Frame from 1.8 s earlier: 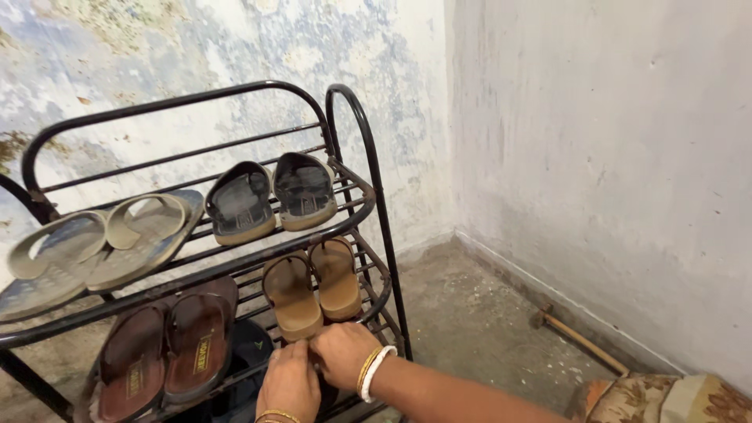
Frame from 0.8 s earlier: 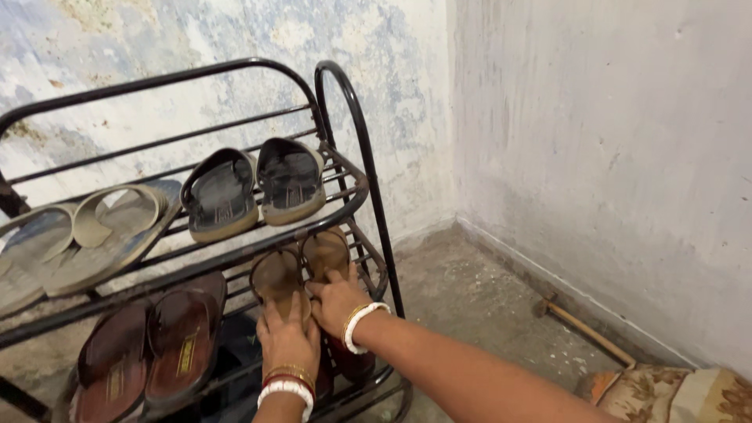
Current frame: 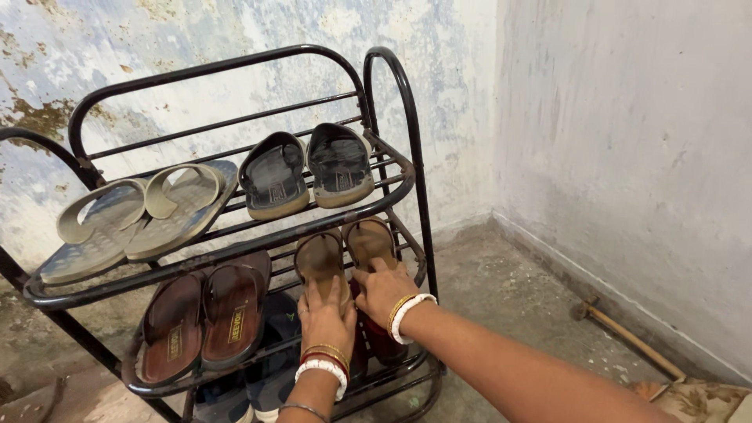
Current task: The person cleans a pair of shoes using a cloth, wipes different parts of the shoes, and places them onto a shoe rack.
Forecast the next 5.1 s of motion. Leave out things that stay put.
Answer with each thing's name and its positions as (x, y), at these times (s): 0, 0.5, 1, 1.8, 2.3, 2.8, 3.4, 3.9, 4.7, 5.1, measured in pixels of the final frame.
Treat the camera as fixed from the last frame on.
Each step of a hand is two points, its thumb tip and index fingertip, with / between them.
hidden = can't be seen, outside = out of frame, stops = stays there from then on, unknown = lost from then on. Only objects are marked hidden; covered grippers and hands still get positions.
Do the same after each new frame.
dark brown sandal (right foot): (234, 311) (234, 311) (234, 311) (225, 301) (224, 303) (227, 302) (209, 341) stops
tan sandal (right foot): (372, 253) (370, 268) stops
left hand: (352, 308)/(337, 276) (337, 309)/(326, 278) (221, 336)/(207, 304) (201, 360)/(172, 336) (203, 361)/(177, 338) (191, 369)/(177, 350) (148, 342)/(143, 317) (96, 268)/(54, 228) (114, 274)/(111, 249) (106, 269)/(104, 256)
right hand: (360, 299)/(357, 271) (346, 303)/(341, 265) (217, 341)/(212, 300) (207, 376)/(210, 329) (210, 377)/(209, 332) (221, 375)/(216, 336) (147, 348)/(151, 332) (98, 279)/(69, 223) (148, 270)/(160, 236) (147, 264)/(154, 237)

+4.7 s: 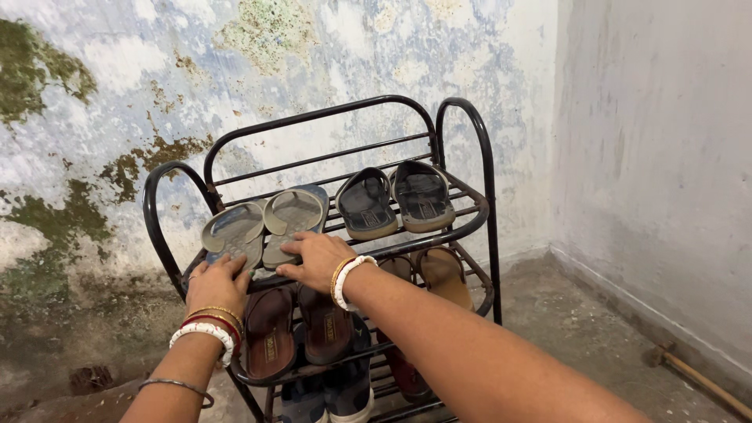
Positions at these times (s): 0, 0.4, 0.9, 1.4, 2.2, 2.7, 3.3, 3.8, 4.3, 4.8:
left hand: (245, 274)/(242, 255) (246, 269)/(241, 259) (247, 278)/(247, 260) (237, 284)/(210, 256) (247, 276)/(241, 257) (310, 251)/(296, 218) (402, 232)/(384, 205) (387, 230)/(376, 212) (391, 234)/(381, 216) (389, 236)/(360, 220)
right hand: (280, 271)/(283, 246) (279, 266)/(280, 246) (290, 272)/(285, 252) (247, 261)/(244, 227) (282, 259)/(290, 242) (316, 231)/(314, 205) (408, 218)/(416, 197) (403, 228)/(408, 207) (406, 218)/(410, 202) (385, 209)/(381, 192)

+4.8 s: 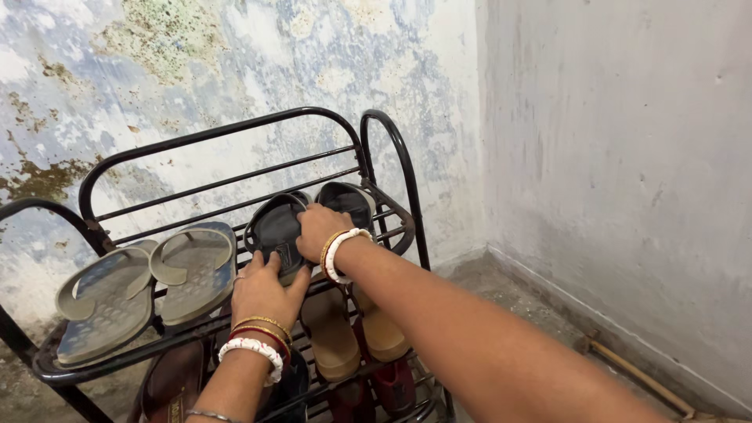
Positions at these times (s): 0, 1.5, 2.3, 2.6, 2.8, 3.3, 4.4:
grey and blue flip-flop (right foot): (195, 273) (195, 273) (195, 273) (195, 273) (195, 273) (195, 273) (183, 263)
black sandal with beige sole (right foot): (349, 214) (341, 218) (347, 216) (348, 220) (348, 220) (338, 225) (338, 225)
left hand: (307, 272)/(274, 254) (327, 276)/(325, 245) (292, 286)/(275, 254) (318, 276)/(310, 244) (306, 276)/(309, 253) (203, 300)/(184, 271) (121, 339)/(90, 314)
right hand: (303, 239)/(299, 219) (335, 269)/(333, 239) (299, 281)/(299, 246) (334, 270)/(340, 240) (336, 269)/(338, 240) (209, 305)/(205, 265) (112, 351)/(118, 298)

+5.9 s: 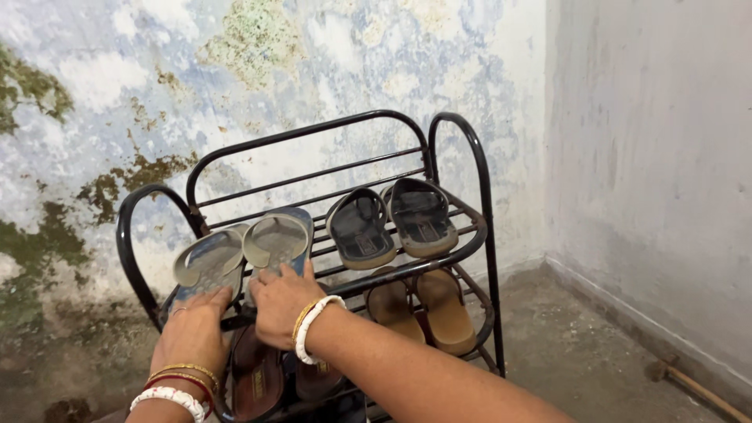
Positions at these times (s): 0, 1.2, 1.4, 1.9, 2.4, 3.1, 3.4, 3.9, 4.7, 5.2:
black sandal with beige sole (left foot): (360, 228) (360, 228) (360, 228) (362, 220) (357, 221) (371, 216) (366, 219) stops
black sandal with beige sole (right foot): (421, 217) (421, 217) (421, 217) (429, 209) (423, 206) (432, 203) (429, 206) stops
left hand: (212, 324)/(232, 282) (225, 306)/(213, 283) (237, 300)/(223, 281) (377, 267)/(366, 241) (392, 232)/(378, 220) (407, 246)/(380, 220) (398, 254)/(377, 236) (420, 277)/(408, 233) (423, 279)/(408, 244) (393, 289)/(374, 242)
right hand: (263, 313)/(259, 284) (272, 294)/(259, 267) (274, 297)/(260, 270) (375, 246)/(376, 237) (393, 221)/(377, 211) (414, 232)/(426, 226) (422, 247)/(426, 222) (428, 268)/(419, 230) (451, 262)/(434, 232) (399, 278)/(385, 239)

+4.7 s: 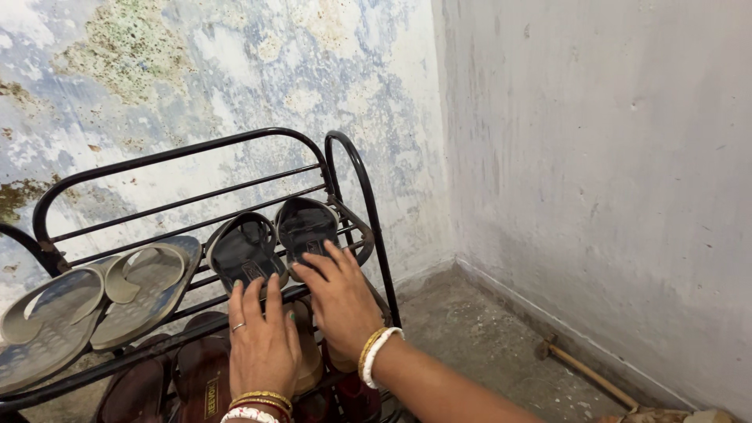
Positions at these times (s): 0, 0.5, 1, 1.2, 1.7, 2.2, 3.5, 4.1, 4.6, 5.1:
dark brown sandal (left foot): (135, 388) (135, 388) (135, 388) (135, 388) (135, 388) (122, 404) (118, 405) (131, 403) stops
dark brown sandal (right foot): (203, 370) (203, 370) (203, 370) (203, 370) (203, 370) (189, 370) (188, 369) (199, 375) stops
left hand: (288, 312)/(271, 277) (254, 327)/(228, 280) (117, 360)/(77, 322) (112, 388)/(75, 346) outside/(108, 405) outside/(126, 419) outside/(169, 413) outside outside/(125, 404) (272, 362)/(263, 337)
right hand: (314, 293)/(295, 263) (254, 317)/(239, 276) (116, 364)/(111, 318) (107, 392)/(98, 340) outside/(128, 404) outside/(177, 399) outside/(205, 391) outside outside/(141, 415) (277, 367)/(276, 337)

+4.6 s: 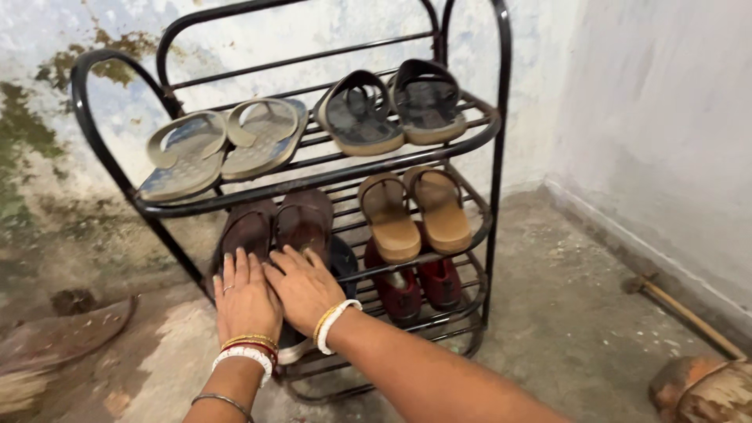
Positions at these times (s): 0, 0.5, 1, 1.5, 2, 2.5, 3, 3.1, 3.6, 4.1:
tan sandal (left foot): (389, 217) (389, 217) (403, 208) (398, 215) (393, 213) stops
left hand: (265, 283)/(250, 253) (380, 242)/(371, 217) (386, 257)/(381, 233) (430, 262)/(427, 220) (428, 256)/(422, 225) (432, 258)/(420, 222) (432, 257)/(412, 218) (423, 267)/(406, 223) (399, 321)/(389, 298) (406, 307)/(398, 271)
right hand: (277, 288)/(266, 263) (386, 247)/(384, 219) (402, 262)/(397, 236) (433, 253)/(431, 220) (440, 258)/(437, 224) (444, 250)/(434, 222) (440, 254)/(432, 216) (430, 262)/(419, 226) (410, 304)/(411, 290) (417, 297)/(407, 269)

